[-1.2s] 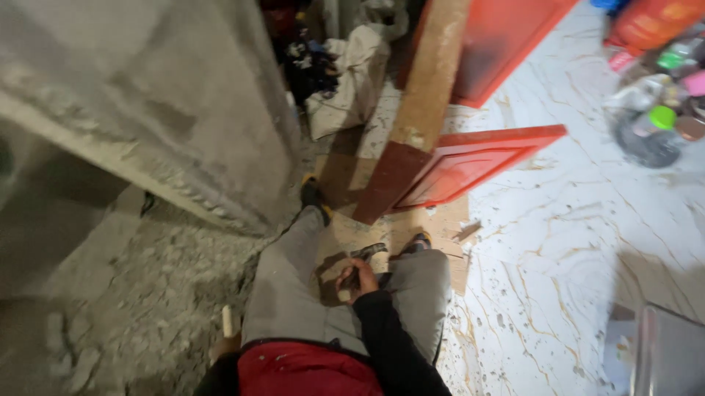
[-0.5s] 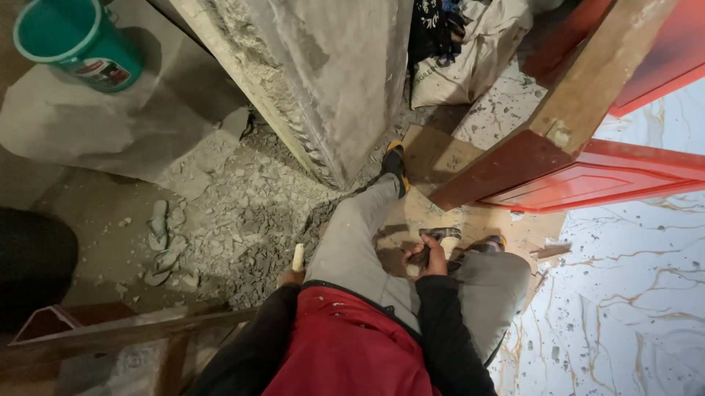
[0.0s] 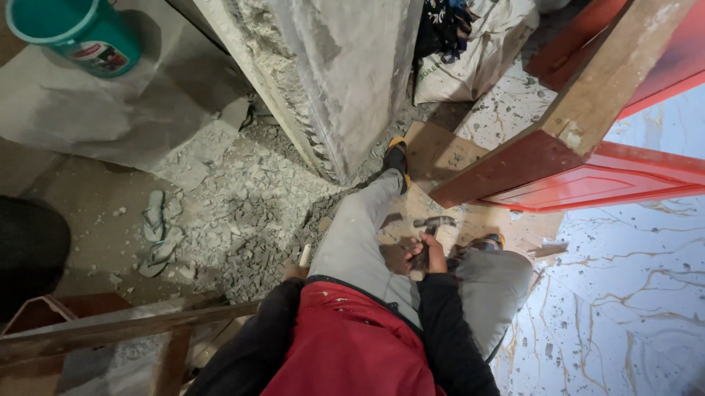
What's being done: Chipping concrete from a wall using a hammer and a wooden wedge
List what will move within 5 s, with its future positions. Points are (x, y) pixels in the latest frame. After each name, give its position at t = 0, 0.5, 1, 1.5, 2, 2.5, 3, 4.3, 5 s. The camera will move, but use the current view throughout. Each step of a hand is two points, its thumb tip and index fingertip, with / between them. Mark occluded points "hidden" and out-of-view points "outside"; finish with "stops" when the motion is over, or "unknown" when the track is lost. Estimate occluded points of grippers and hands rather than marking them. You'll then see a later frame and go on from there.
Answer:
claw hammer: (425, 242) (434, 216) (419, 207) (414, 166) (352, 171) (352, 172) (364, 181) (340, 182) (348, 188)
pale wooden wedge stick: (305, 257) (304, 174) (314, 130) (312, 127) (318, 123) (318, 122) (314, 129) (313, 122) (310, 121)
left hand: (311, 264)/(300, 265) (302, 191)/(300, 186) (304, 148)/(301, 134) (299, 146)/(290, 132) (304, 142)/(290, 127) (297, 140)/(289, 120) (295, 142)/(286, 123) (285, 133)/(282, 118) (282, 132)/(279, 116)
right hand: (421, 232)/(414, 239) (410, 237)/(415, 236) (395, 238)/(403, 240) (377, 185)/(386, 193) (331, 189)/(333, 202) (329, 191)/(332, 205) (343, 195)/(351, 203) (329, 183)/(330, 198) (329, 196)/(333, 222)

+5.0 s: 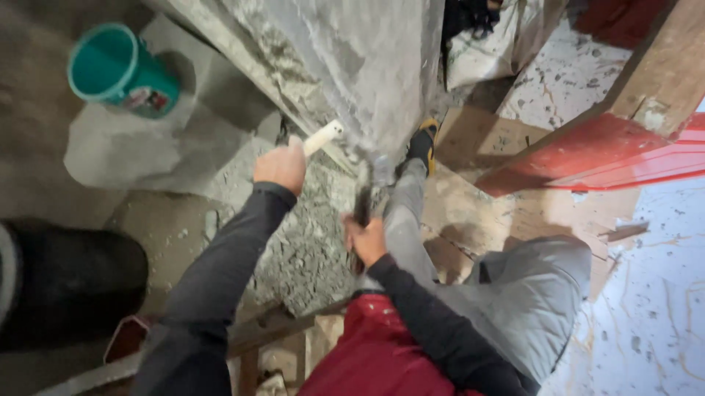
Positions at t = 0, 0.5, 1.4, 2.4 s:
claw hammer: (363, 204) (381, 187) (346, 197) (400, 232)
pale wooden wedge stick: (319, 139) (316, 136) (317, 144) (305, 218)
left hand: (293, 153)/(289, 136) (288, 155)/(286, 139) (289, 157)/(288, 140) (306, 231)/(297, 226)
right hand: (344, 213)/(350, 239) (354, 201)/(358, 221) (341, 221)/(344, 235) (388, 236)/(392, 244)

